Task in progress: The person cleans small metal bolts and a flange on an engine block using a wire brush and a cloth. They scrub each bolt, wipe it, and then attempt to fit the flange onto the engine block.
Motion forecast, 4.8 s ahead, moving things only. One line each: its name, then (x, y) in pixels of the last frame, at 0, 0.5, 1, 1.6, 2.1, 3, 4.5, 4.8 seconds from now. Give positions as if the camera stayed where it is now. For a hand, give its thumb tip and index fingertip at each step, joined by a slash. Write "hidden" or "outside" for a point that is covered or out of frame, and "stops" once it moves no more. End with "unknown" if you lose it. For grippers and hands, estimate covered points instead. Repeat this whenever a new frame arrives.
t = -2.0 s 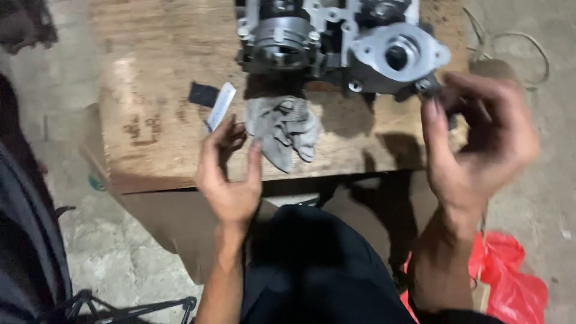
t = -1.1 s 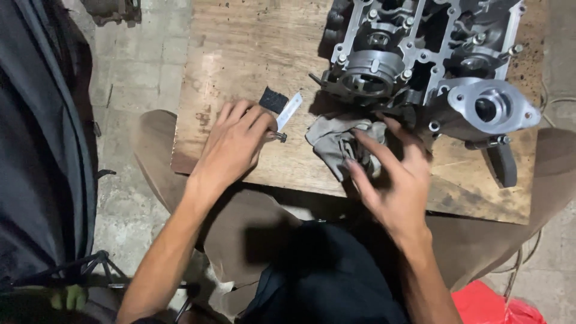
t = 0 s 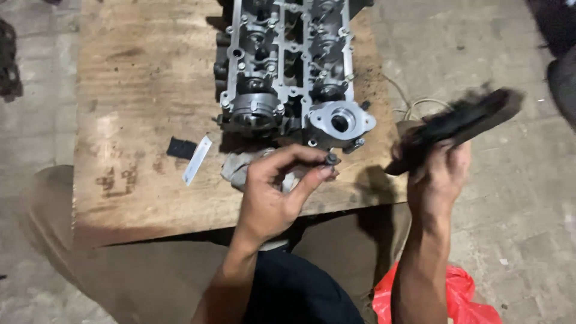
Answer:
black-handled wire brush: (455, 129) (409, 175) (384, 177) (388, 186) (429, 136) (396, 196) (368, 170) (386, 136)
small metal bolt: (331, 159) (333, 174) (327, 181) (329, 184) (333, 189) hidden hidden (326, 199)
left hand: (327, 176)/(326, 161) (329, 185)/(330, 174) (313, 185)/(318, 178) (309, 187)/(319, 178) (316, 190)/(324, 181) (303, 196)/(315, 180) (309, 213)/(324, 208) (305, 200)/(321, 194)
right hand: (444, 136)/(433, 121) (399, 159)/(401, 156) (366, 185)/(374, 175) (365, 217)/(388, 198) (384, 137)/(418, 139) (368, 235)/(354, 228) (332, 198)/(355, 192) (344, 148)/(365, 136)

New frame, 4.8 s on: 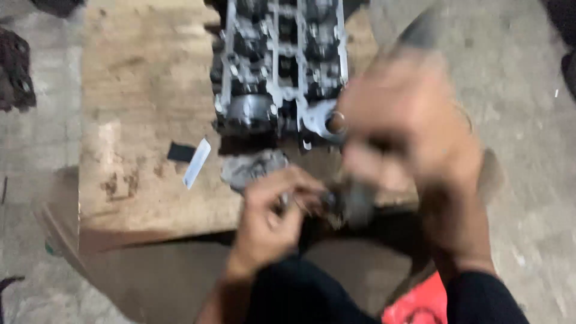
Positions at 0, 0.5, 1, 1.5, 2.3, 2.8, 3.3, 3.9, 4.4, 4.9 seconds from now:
black-handled wire brush: (383, 135) (391, 132) (382, 99) (331, 161) (349, 180) (371, 197) (394, 159) (376, 200) (359, 181) (347, 173)
small metal bolt: (326, 198) (311, 174) (317, 183) hidden hidden (321, 193) (320, 195) (273, 177) (239, 164) (240, 187)
left hand: (305, 199)/(321, 193) (307, 178)/(309, 173) (304, 182)/(312, 181) (309, 197)/(314, 182) (312, 210)/(321, 202) (306, 195)/(316, 186) (300, 194)/(311, 183) (312, 204)/(318, 198) (232, 174)/(228, 164) (234, 189)/(234, 187)
right hand: (339, 149)/(360, 136) (389, 89)/(420, 107) (383, 71)/(401, 79) (346, 150)/(341, 148) (340, 204)/(360, 217) (358, 241)/(379, 244) (379, 153)/(388, 166) (355, 217)/(377, 223) (368, 152)/(376, 171) (295, 176)/(305, 170)

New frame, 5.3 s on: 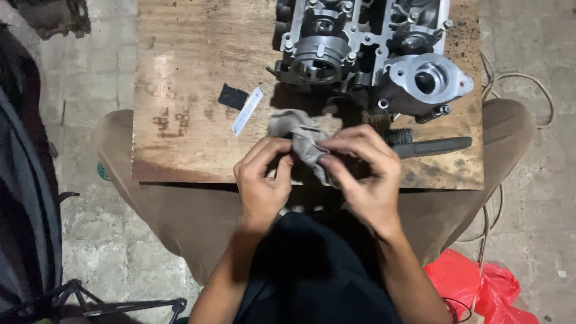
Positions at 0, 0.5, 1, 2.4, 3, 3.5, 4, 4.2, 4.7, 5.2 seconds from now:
grey cloth rag: (304, 144) (321, 157) (321, 154) (276, 148) (271, 150) (294, 153) (292, 156) (291, 155) (294, 157) (295, 152)
engine cylinder head with flange: (369, 43) (369, 43) (369, 43) (369, 43) (369, 43) (369, 43) (369, 43) (369, 43) (369, 43) (375, 14)
small metal bolt: (292, 156) (313, 165) hidden (375, 93) (384, 101) (382, 105) stops
left hand: (293, 148)/(296, 148) (308, 154)/(316, 162) (299, 144)/(313, 153) (376, 105)/(374, 96) (382, 106)/(377, 90) (258, 83)/(259, 76) (267, 87)/(278, 50) (265, 98)/(265, 70) (272, 104)/(276, 89) (270, 106)/(279, 72)
right hand: (318, 154)/(319, 142) (336, 147)/(330, 136) (325, 152)/(328, 136) (306, 163)/(307, 155) (306, 167)/(311, 157) (301, 153)/(304, 135) (295, 156)/(297, 136) (295, 155)/(297, 136) (305, 167)/(307, 138) (385, 119)/(422, 92)

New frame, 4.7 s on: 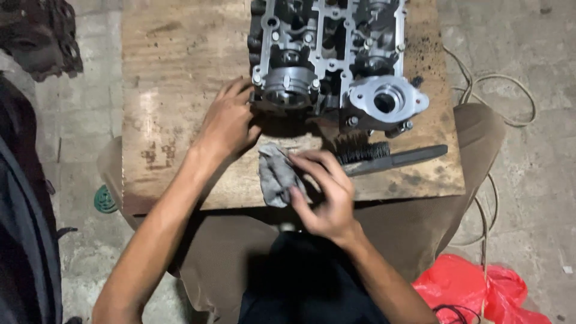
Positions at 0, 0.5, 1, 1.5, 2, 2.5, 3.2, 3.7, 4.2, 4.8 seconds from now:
engine cylinder head with flange: (333, 52) (334, 41) (334, 51) (332, 53) (348, 26) (366, 25) (347, 43) (342, 47) stops
small metal bolt: (352, 121) (352, 121) (357, 119) (364, 109) (402, 100) (418, 97) (382, 117) (372, 118) (366, 117) (360, 119)
small metal bolt: hidden hidden hidden hidden (270, 79) (270, 79) (262, 102) (228, 90) (234, 122) (230, 110)
small metal bolt: (249, 85) (249, 85) (249, 85) (249, 85) (249, 85) (249, 85) (263, 106) (249, 137) stops
left hand: (257, 124)/(259, 111) (252, 129)/(258, 96) (250, 103)/(260, 84) (256, 109)/(266, 84) (299, 124)/(289, 87) (244, 80)/(260, 55) (253, 108)/(253, 89) (235, 101)/(234, 88) (224, 123)/(229, 111) (230, 117)/(226, 106)
right hand: (288, 185)/(287, 157) (362, 131)/(393, 104) (367, 121)/(392, 126) (377, 120)/(397, 115) (421, 113)/(429, 100) (421, 102)/(438, 91) (396, 124)/(409, 112) (380, 128)/(398, 124) (377, 132)/(392, 119) (315, 174)/(312, 172)

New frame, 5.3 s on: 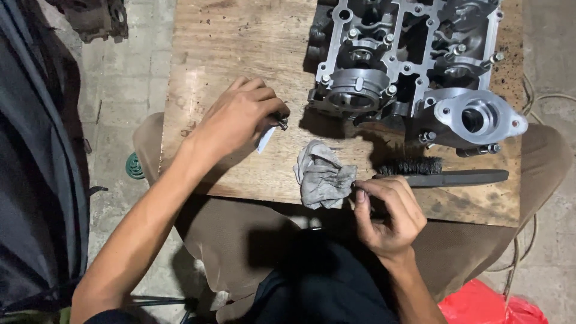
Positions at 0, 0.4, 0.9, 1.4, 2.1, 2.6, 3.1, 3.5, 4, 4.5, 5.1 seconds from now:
black-handled wire brush: (434, 176) (434, 176) (433, 181) (445, 203) outside hidden outside outside outside outside outside
small metal bolt: (281, 120) (297, 127) (305, 133) (309, 137) (380, 185) (456, 236) (458, 249) hidden hidden hidden (382, 228)
left hand: (275, 120)/(275, 115) (290, 125)/(289, 119) (297, 130)/(298, 112) (299, 132)/(299, 126) (418, 229)/(440, 214) (430, 232)/(444, 226) (426, 237)/(448, 240) (410, 246)/(442, 245) (409, 252)/(441, 260) (406, 243)/(434, 246) (368, 219)/(377, 220)
right hand: (359, 185)/(356, 183) (398, 186)/(407, 176) (422, 194)/(420, 173) (417, 210)/(438, 187) (466, 283)/(476, 275) outside outside (538, 250)/(563, 252) (547, 267)/outside (521, 261)/(526, 252) (532, 180)/(558, 174)

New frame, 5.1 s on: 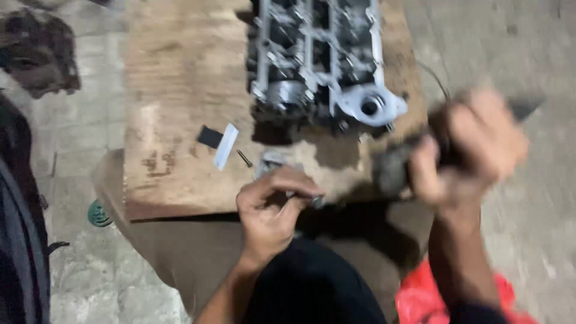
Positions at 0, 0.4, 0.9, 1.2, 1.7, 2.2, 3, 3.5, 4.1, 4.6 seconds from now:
black-handled wire brush: (436, 146) (350, 171) (365, 154) stops
grey cloth rag: (273, 165) (273, 165) (293, 167) (282, 153) (284, 159) (287, 202) (293, 172) (297, 175) (294, 176) (311, 178)
small metal bolt: (316, 200) (268, 168) (270, 155) hidden hidden hidden (356, 75) (357, 89) (359, 103) (359, 103)
left hand: (311, 199)/(312, 195) (276, 172)/(272, 163) (267, 159)/(265, 149) (275, 188)/(277, 161) (276, 168)/(285, 177) (275, 201)/(279, 197) (345, 87)/(357, 73) (359, 89)/(365, 95) (334, 94)/(355, 68) (238, 160)/(253, 147)
right hand: (414, 143)/(430, 136) (340, 157)/(344, 167) (317, 167)/(318, 151) (298, 181)/(298, 154) (294, 189)/(304, 164) (298, 211)/(291, 194) (308, 201)/(304, 186) (310, 201)/(302, 186) (306, 203)/(305, 190) (332, 196)/(331, 179)

